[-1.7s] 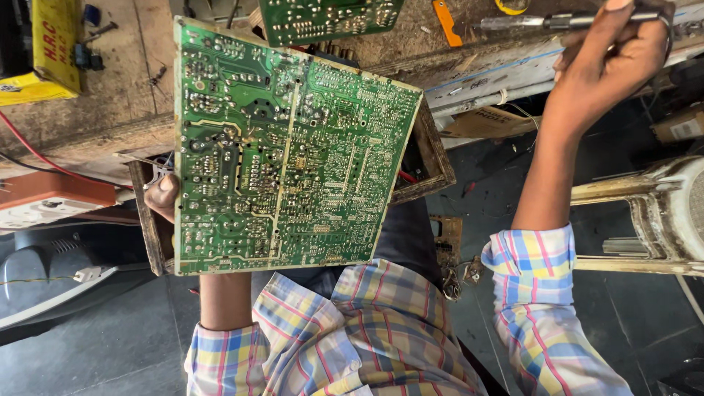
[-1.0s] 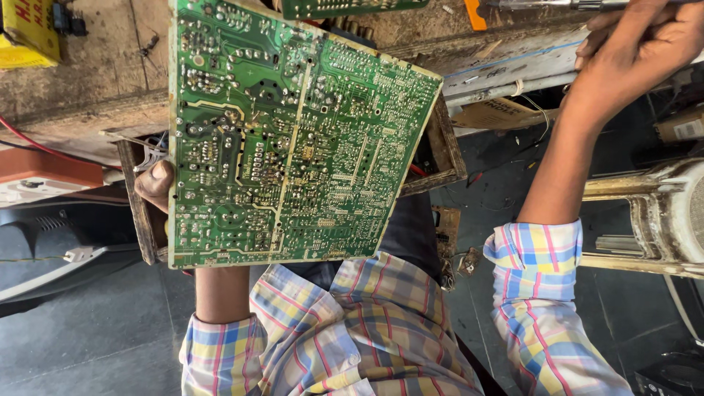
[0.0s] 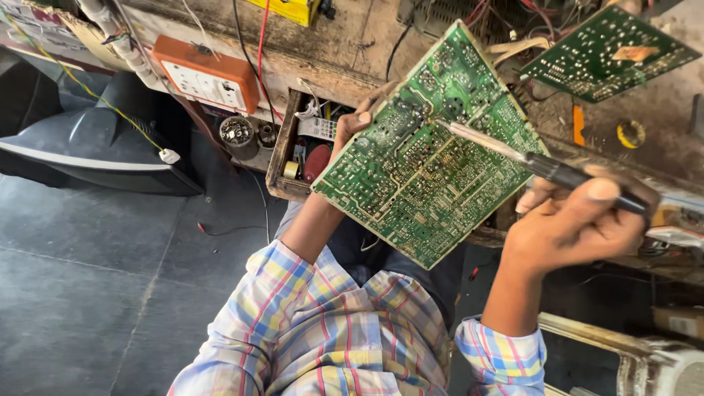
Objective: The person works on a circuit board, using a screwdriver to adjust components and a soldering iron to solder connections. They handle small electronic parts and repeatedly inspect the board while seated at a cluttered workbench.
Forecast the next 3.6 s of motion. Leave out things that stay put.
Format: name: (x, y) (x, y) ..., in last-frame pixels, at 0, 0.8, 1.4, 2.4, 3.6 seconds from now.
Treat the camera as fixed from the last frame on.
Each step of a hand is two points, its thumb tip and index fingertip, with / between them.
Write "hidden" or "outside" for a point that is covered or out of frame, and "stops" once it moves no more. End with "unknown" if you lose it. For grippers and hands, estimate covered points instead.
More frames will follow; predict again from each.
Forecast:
black-handled soldering iron: (544, 166) (512, 156) (515, 153) (517, 152) (505, 165)
right hand: (614, 187)/(597, 183) (564, 175)/(565, 164) (566, 172)/(568, 159) (574, 170)/(573, 159) (549, 192)/(561, 172)

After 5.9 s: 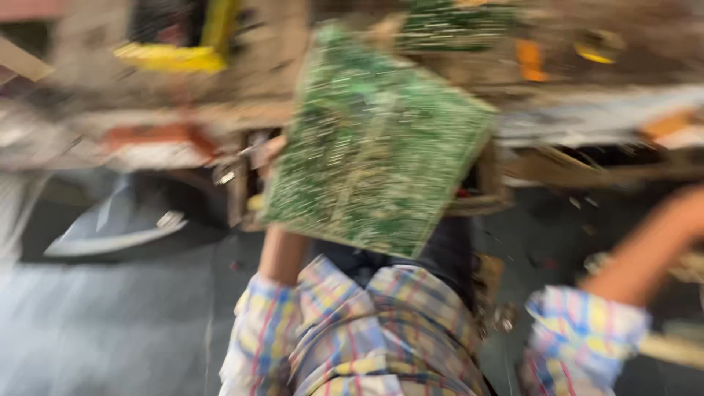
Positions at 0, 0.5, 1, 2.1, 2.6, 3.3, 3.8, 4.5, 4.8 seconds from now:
large green and brown circuit board: (372, 145) (347, 180) (281, 208) (350, 147) (340, 155) stops
tiny electronic component: hidden hidden hidden (539, 134) (478, 229) (460, 216) (470, 218) (459, 219) (454, 218)
left hand: (280, 142)/(293, 118) (243, 117)/(220, 101) (262, 179)/(198, 114) (443, 211)/(435, 169) (459, 240)/(467, 222) (446, 225)/(447, 218) (444, 228)/(446, 229) (455, 234)/(455, 218) (448, 224)/(453, 211)

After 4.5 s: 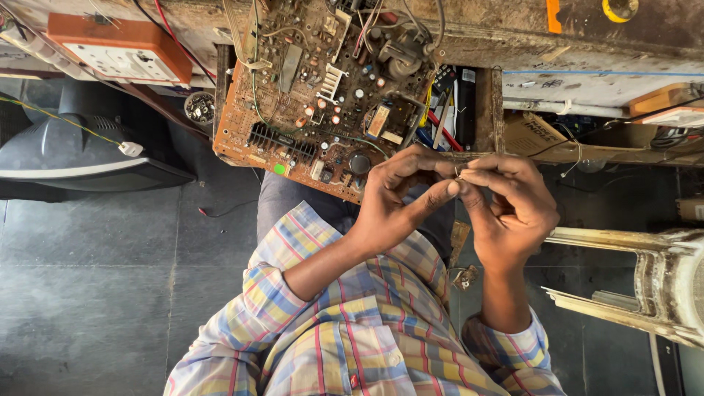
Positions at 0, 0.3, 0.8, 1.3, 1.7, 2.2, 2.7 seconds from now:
left hand: (452, 190)/(453, 172) (444, 179)/(450, 165) (447, 183)/(453, 172) (443, 185)/(452, 172) (446, 187)/(454, 172) (446, 185)/(451, 174) (440, 177)/(447, 174)

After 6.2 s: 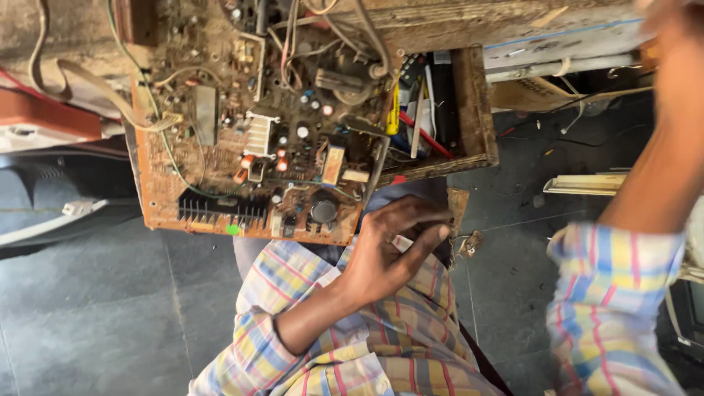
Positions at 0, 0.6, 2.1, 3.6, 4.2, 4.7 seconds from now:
silver tweezers: (418, 119) (418, 119) (468, 214) (414, 154) (399, 141) (413, 119)
left hand: (446, 230)/(451, 209) (418, 223)/(420, 211) (363, 238)/(376, 223) (358, 242)/(357, 225) stops
right hand: (589, 61)/(595, 42) (447, 177)/(443, 162) (481, 217)/(484, 208) (410, 156)/(423, 150) (400, 153)/(404, 136) (419, 142)/(429, 96)

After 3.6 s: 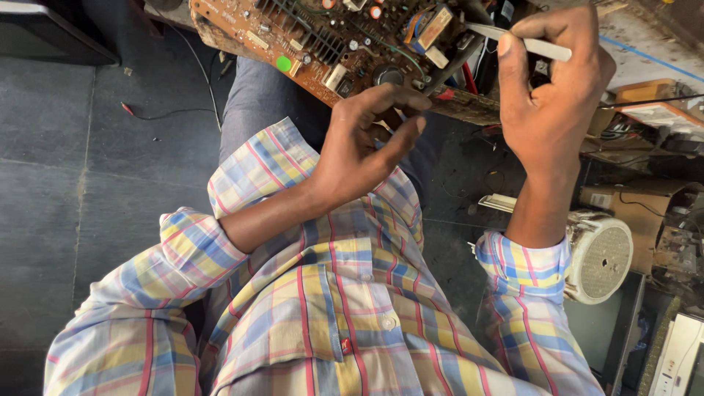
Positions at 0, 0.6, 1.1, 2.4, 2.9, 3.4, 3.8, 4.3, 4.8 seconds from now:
large green and brown circuit board: (347, 33) (347, 33) (347, 33) (347, 33) (347, 33) (345, 20) outside outside outside
silver tweezers: (519, 42) (505, 29) (505, 31) (506, 37) (498, 51) (526, 69) (544, 76) hidden hidden
left hand: (418, 123)/(424, 104) (416, 129)/(424, 106) (414, 127)/(421, 105) (408, 111)/(421, 85) (414, 114)/(426, 84) (440, 131)/(461, 65) (458, 110)/(498, 35) (454, 115)/(507, 46) (457, 134)/(500, 60)
right hand: (514, 44)/(527, 43) (497, 45)/(512, 26) (497, 59)/(531, 11) (491, 63)/(543, 17) (482, 53)/(496, 46) (517, 74)/(535, 69) (548, 87)/(552, 86) (519, 101)/(520, 92) (537, 103)/(556, 83)

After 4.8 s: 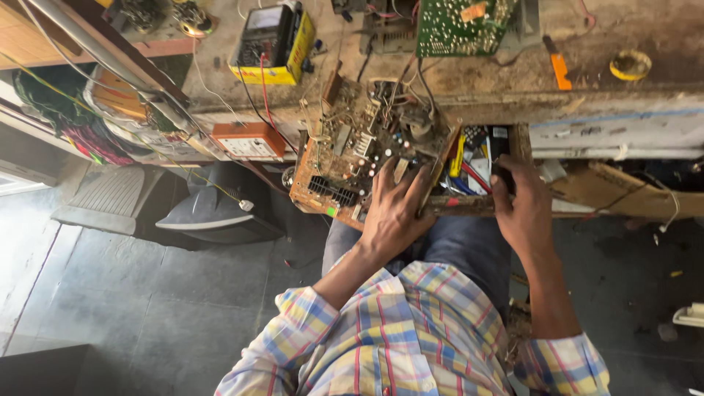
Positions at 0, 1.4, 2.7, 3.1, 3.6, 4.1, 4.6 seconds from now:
large green and brown circuit board: (368, 148) (434, 130) (417, 133) (437, 132) (417, 138) (429, 131) (422, 127)
orange-handled blade: (559, 68) hidden hidden hidden hidden (565, 56) (510, 147)
left hand: (431, 211)/(427, 161) (369, 145)/(386, 114) (369, 145)/(381, 115) (371, 146)/(382, 117) (347, 150)/(366, 123) (351, 149)/(361, 124) (362, 142)/(374, 115)
right hand: (494, 174)/(502, 158) (491, 140)/(543, 98) (488, 150)/(528, 120) (554, 151)/(566, 137) (549, 155)/(552, 143) (584, 87)/(578, 81) (523, 146)/(533, 126)

